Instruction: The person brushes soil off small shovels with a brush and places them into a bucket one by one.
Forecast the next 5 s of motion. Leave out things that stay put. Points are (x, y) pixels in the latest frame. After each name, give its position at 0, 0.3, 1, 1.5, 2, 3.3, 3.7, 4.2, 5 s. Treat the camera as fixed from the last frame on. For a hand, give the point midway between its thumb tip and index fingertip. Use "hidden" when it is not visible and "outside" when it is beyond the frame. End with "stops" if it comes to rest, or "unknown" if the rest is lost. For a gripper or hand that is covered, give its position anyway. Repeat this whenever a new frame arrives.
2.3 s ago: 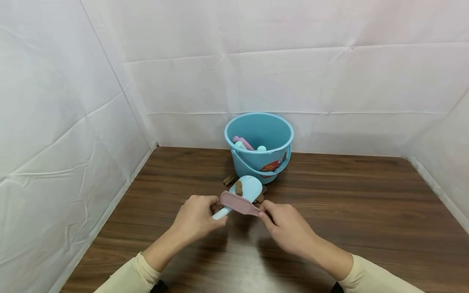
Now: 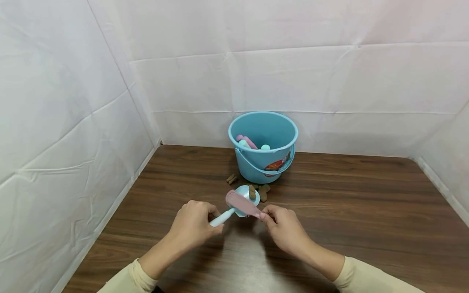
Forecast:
light blue toy shovel: (234, 209) (228, 207) (231, 206) (226, 207) (224, 203) (226, 210) (222, 211) (226, 212) (229, 214)
pink brush: (248, 207) (269, 193) (251, 203) (267, 191) (268, 190) (238, 214) (256, 190) (239, 215) (238, 220)
brown soil clump: (252, 193) (228, 222) stops
left hand: (222, 221) (217, 220) (219, 219) (215, 219) (214, 215) (219, 218) (214, 222) (218, 220) (219, 222)
right hand: (263, 213) (278, 202) (264, 212) (278, 200) (278, 199) (250, 210) (267, 189) (251, 209) (251, 212)

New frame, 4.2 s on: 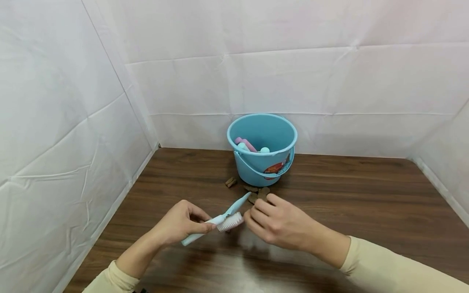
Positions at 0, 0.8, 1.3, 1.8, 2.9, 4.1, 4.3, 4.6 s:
light blue toy shovel: (225, 216) (229, 219) (223, 221) (227, 221) (223, 219) (212, 193) (211, 188) (217, 177)
pink brush: (238, 219) (238, 225) (259, 198) (247, 217) (264, 196) (291, 197) (291, 197) (295, 200)
left hand: (217, 224) (219, 227) (213, 230) (217, 231) (213, 229) (203, 203) (201, 199) (206, 181)
right hand: (251, 213) (250, 217) (269, 195) (260, 211) (275, 194) (304, 207) (303, 208) (307, 210)

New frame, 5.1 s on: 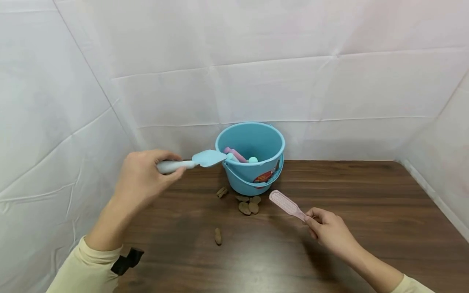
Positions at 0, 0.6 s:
light blue toy shovel: (196, 163) (242, 145)
left hand: (188, 165) (238, 145)

